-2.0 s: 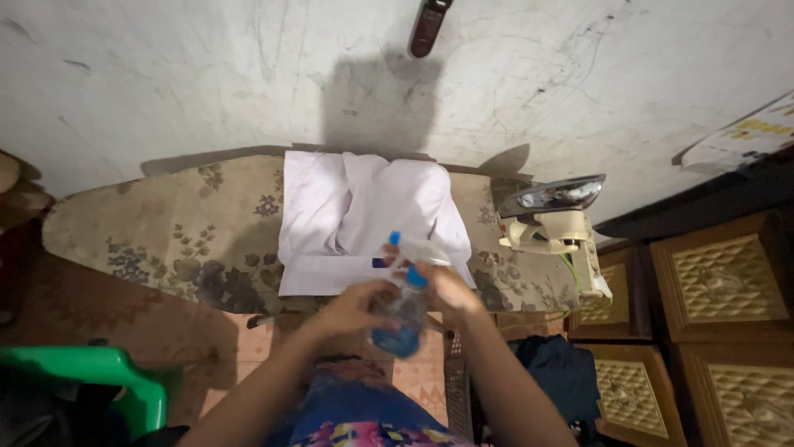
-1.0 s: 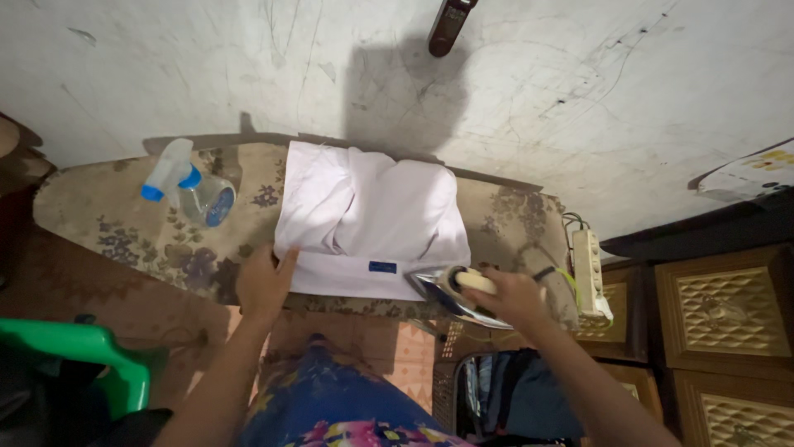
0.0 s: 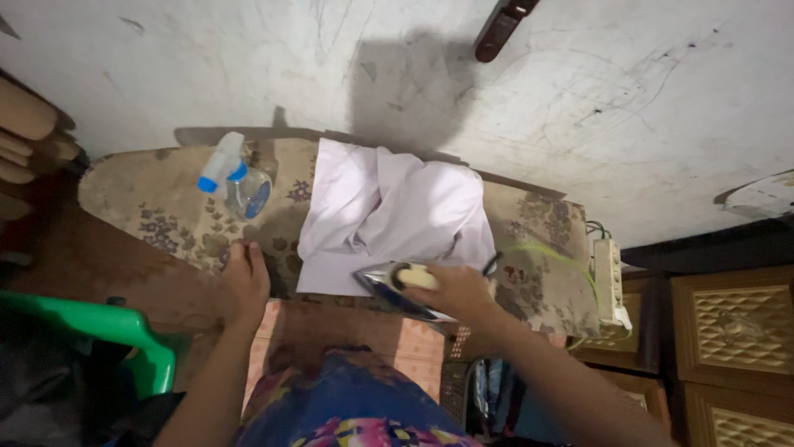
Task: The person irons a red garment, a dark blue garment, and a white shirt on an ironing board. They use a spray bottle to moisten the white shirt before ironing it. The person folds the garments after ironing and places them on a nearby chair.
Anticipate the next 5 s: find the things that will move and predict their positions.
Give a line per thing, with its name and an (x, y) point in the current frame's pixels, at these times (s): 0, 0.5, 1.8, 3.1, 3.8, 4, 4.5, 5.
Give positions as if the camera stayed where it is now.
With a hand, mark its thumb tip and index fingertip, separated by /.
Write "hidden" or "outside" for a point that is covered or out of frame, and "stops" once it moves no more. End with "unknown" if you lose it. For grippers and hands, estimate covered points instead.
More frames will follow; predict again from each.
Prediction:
white shirt with badges: (395, 221) (395, 221) (395, 221) (424, 228) (398, 195) (358, 233) (327, 300) outside
cream clothes iron: (407, 289) (331, 275) (433, 285) (613, 245) (598, 256) stops
left hand: (253, 244)/(250, 247) (227, 247)/(225, 244) (305, 233)/(297, 223) (396, 238)/(390, 233) (398, 174)/(419, 140) (292, 180)/(303, 127) (286, 329)/(275, 302) outside
right hand: (399, 294)/(414, 272) (313, 287)/(340, 270) (421, 289)/(439, 273) (589, 267)/(593, 264) (449, 318)/(444, 305) (525, 388)/(472, 338) (353, 190)/(307, 210) (244, 192)/(255, 159)

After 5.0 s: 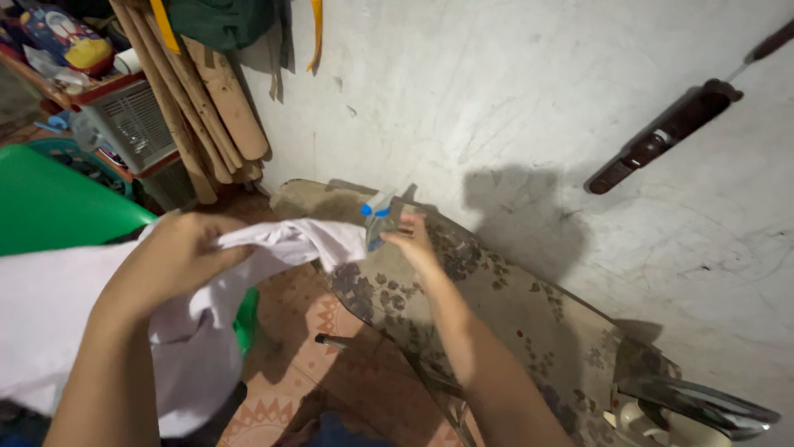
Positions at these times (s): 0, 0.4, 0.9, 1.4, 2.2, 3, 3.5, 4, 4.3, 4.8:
white shirt with badges: (186, 304) (284, 222) (400, 281) (398, 291) (420, 188) (396, 259) (369, 109) (387, 231) (394, 262) (408, 284)
clear spray bottle with blue nozzle: (382, 221) (411, 233) (599, 359) stops
left hand: (250, 254)/(250, 239) (298, 157)/(300, 136) (434, 352)/(452, 311) (341, 316)/(356, 272) (322, 160)/(330, 140) (306, 276)/(295, 275) (254, 77)/(250, 79) (293, 216)/(277, 229) (310, 271)/(303, 280) (313, 273)/(301, 274)
right hand: (381, 238)/(397, 218) (414, 238)/(432, 225) (594, 360)/(625, 362) (589, 373)/(623, 382) (530, 272)/(535, 275) (498, 340)/(498, 342) (514, 148)/(510, 143) (512, 256)/(512, 251) (521, 313)/(524, 325) (509, 304)/(519, 285)

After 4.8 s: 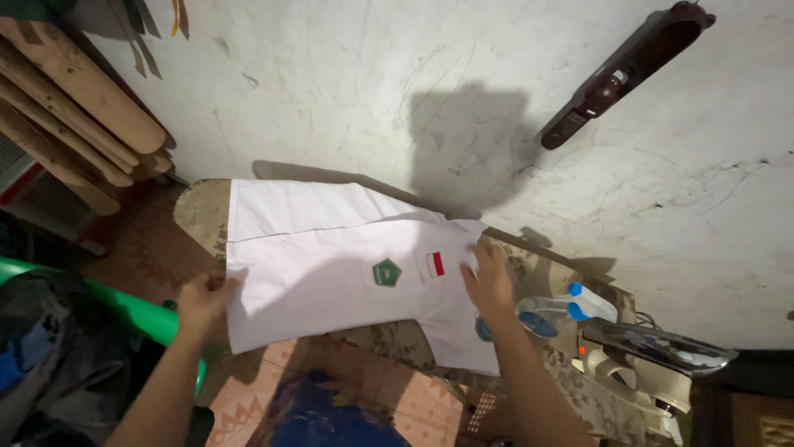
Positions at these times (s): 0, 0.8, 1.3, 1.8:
white shirt with badges: (354, 267) (354, 249) (355, 256) (359, 208)
left hand: (240, 278)/(225, 280) (255, 278)/(234, 275) (254, 274)/(247, 277) (240, 210)/(231, 193)
right hand: (462, 269)/(470, 247) (450, 240)/(464, 214) (459, 288)/(458, 284) (479, 262)/(483, 259)

